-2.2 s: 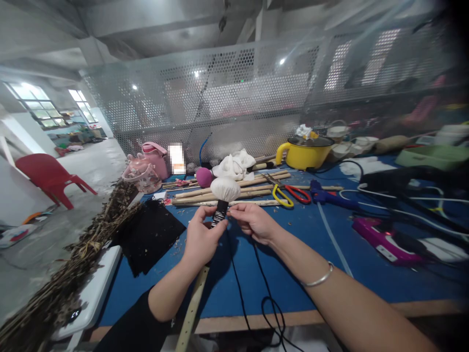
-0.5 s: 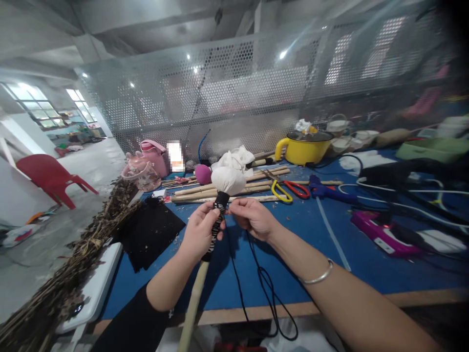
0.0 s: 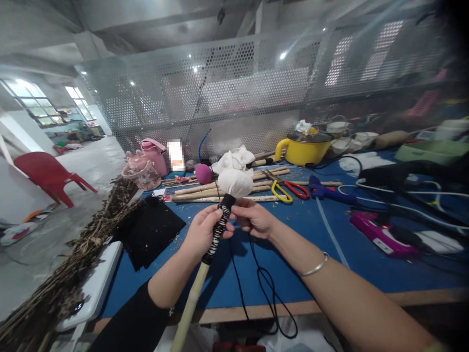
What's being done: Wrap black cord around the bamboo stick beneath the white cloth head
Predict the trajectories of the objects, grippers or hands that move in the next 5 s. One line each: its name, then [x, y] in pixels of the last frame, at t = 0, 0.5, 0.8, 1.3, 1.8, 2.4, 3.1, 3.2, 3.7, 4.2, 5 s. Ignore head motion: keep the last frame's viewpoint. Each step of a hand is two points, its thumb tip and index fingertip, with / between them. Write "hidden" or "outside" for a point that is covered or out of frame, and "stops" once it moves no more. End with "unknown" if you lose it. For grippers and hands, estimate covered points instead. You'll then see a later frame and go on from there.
black cord: [262, 274] [260, 274] [257, 264] [255, 263] [255, 262] [255, 253] [253, 257] [252, 255] [252, 251] [250, 246] [250, 251]
left hand: [225, 209]/[230, 215] [232, 219]/[223, 211] [223, 207]/[223, 208] [219, 208]/[224, 204] [219, 206]/[221, 208] [224, 208]/[216, 206] [222, 208]/[232, 219] [217, 204]/[226, 213] [226, 213]/[217, 207] [225, 210]/[219, 205] [224, 211]/[225, 208]

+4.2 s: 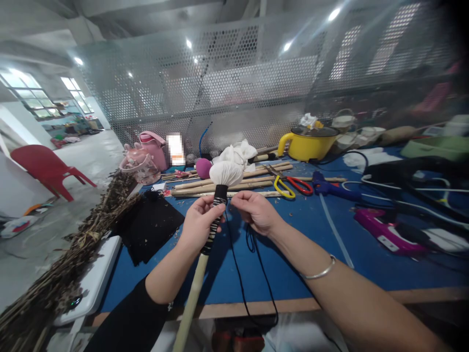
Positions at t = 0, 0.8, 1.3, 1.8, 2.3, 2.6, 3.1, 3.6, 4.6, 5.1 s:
bamboo stick with white cloth head: [207, 248] [209, 252] [209, 251] [206, 252] [212, 251] [209, 254] [208, 250] [220, 253] [185, 245] [184, 246]
black cord: [252, 242] [252, 246] [255, 242] [258, 250] [256, 252] [256, 252] [258, 254] [260, 253] hidden hidden
left hand: [226, 204]/[220, 200] [225, 206]/[226, 202] [226, 203]/[224, 199] [225, 205]/[222, 207] [227, 204]/[232, 210] [234, 213]/[223, 206] [227, 203]/[227, 206] [225, 206]/[235, 213] [181, 184]/[186, 189] [186, 186]/[191, 191]
right hand: [231, 199]/[236, 204] [228, 199]/[234, 206] [226, 208]/[229, 210] [227, 205]/[232, 214] [232, 203]/[236, 206] [228, 199]/[233, 204] [232, 199]/[236, 207] [236, 201]/[234, 202] unknown

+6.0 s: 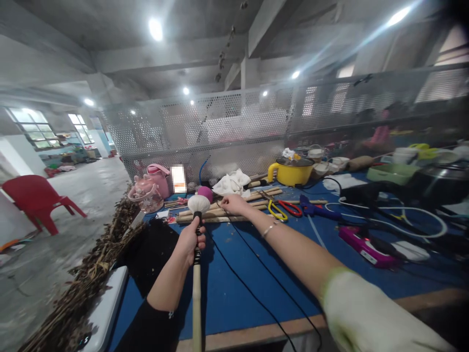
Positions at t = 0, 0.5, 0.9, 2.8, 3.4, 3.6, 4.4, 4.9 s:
bamboo stick with white cloth head: [196, 266] [197, 261] [197, 265] [209, 272] [225, 262] [225, 263] [225, 272] [220, 266]
black cord: [258, 259] [241, 277] [261, 214] [253, 282] [255, 273] [253, 273] [257, 286] [259, 276]
left hand: [201, 216]/[204, 222] [197, 214]/[202, 220] [199, 215]/[204, 221] [233, 223]/[227, 221] [239, 225]/[231, 226] [239, 227]/[229, 228] [242, 233]/[231, 226] [237, 231]/[226, 228]
right hand: [222, 208]/[225, 210] [212, 174]/[213, 176] [220, 122]/[220, 125] [228, 218]/[233, 224] [237, 219]/[243, 224] [239, 220]/[242, 226] [233, 224]/[237, 228] [239, 224]/[242, 231]

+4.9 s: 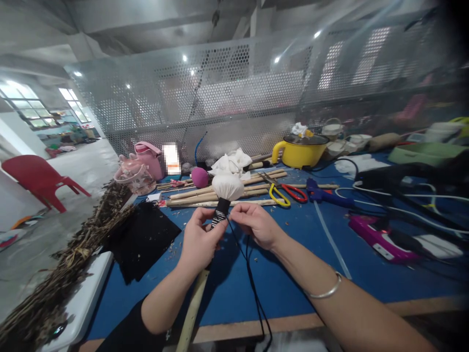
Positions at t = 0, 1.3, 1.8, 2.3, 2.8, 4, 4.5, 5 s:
bamboo stick with white cloth head: [207, 259] [210, 265] [210, 265] [210, 265] [208, 271] [213, 268] stops
black cord: [251, 274] [252, 280] [252, 282] [252, 282] [254, 291] [262, 289] [266, 287] [268, 295]
left hand: [228, 220]/[216, 216] [228, 222]/[218, 217] [228, 222]/[218, 217] [227, 222]/[219, 219] [236, 227]/[222, 215] unknown
right hand: [230, 213]/[235, 220] [230, 214]/[236, 220] [232, 212]/[238, 218] [230, 213]/[237, 217] [225, 214]/[228, 219] [228, 211]/[232, 214] [231, 212]/[236, 217] [233, 212]/[231, 210]

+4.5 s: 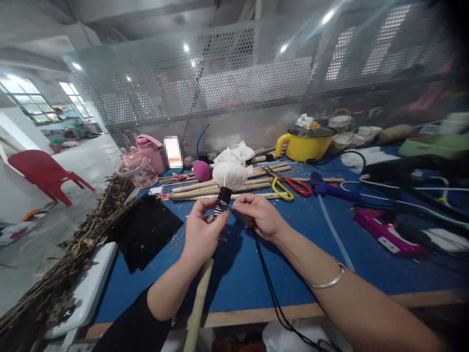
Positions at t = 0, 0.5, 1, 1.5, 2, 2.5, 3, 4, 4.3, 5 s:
bamboo stick with white cloth head: [210, 253] [213, 255] [209, 257] [210, 254] [213, 259] [199, 259] stops
left hand: [228, 212]/[217, 204] [231, 209]/[230, 209] [232, 214]/[222, 209] [227, 208]/[223, 208] [224, 208]/[224, 216] [221, 208]/[219, 217] [221, 210]/[220, 215] [222, 210]/[219, 212] stops
right hand: [232, 204]/[237, 209] [235, 203]/[233, 202] [228, 204]/[231, 209] [232, 205]/[236, 208] [227, 209]/[227, 210] [227, 206]/[223, 204] [225, 213]/[233, 215] [230, 209]/[236, 213] [227, 210]/[230, 214] [228, 208]/[234, 212]

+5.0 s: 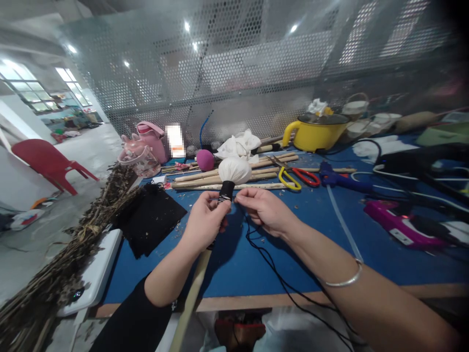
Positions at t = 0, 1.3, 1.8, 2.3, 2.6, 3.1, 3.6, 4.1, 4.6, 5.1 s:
bamboo stick with white cloth head: [207, 249] [212, 248] [213, 248] [215, 249] [212, 252] [211, 247] [216, 248] stops
black cord: [275, 270] [276, 269] [275, 270] [277, 271] [278, 272] [287, 268] [288, 270] [286, 272] [283, 269] [282, 270]
left hand: [231, 199]/[224, 198] [234, 199]/[235, 197] [230, 198]/[232, 198] [227, 194]/[229, 200] [229, 195]/[240, 209] [234, 199]/[230, 197] [231, 198]/[237, 201] [228, 200]/[234, 197] [229, 195]/[234, 206] [226, 192]/[234, 192]

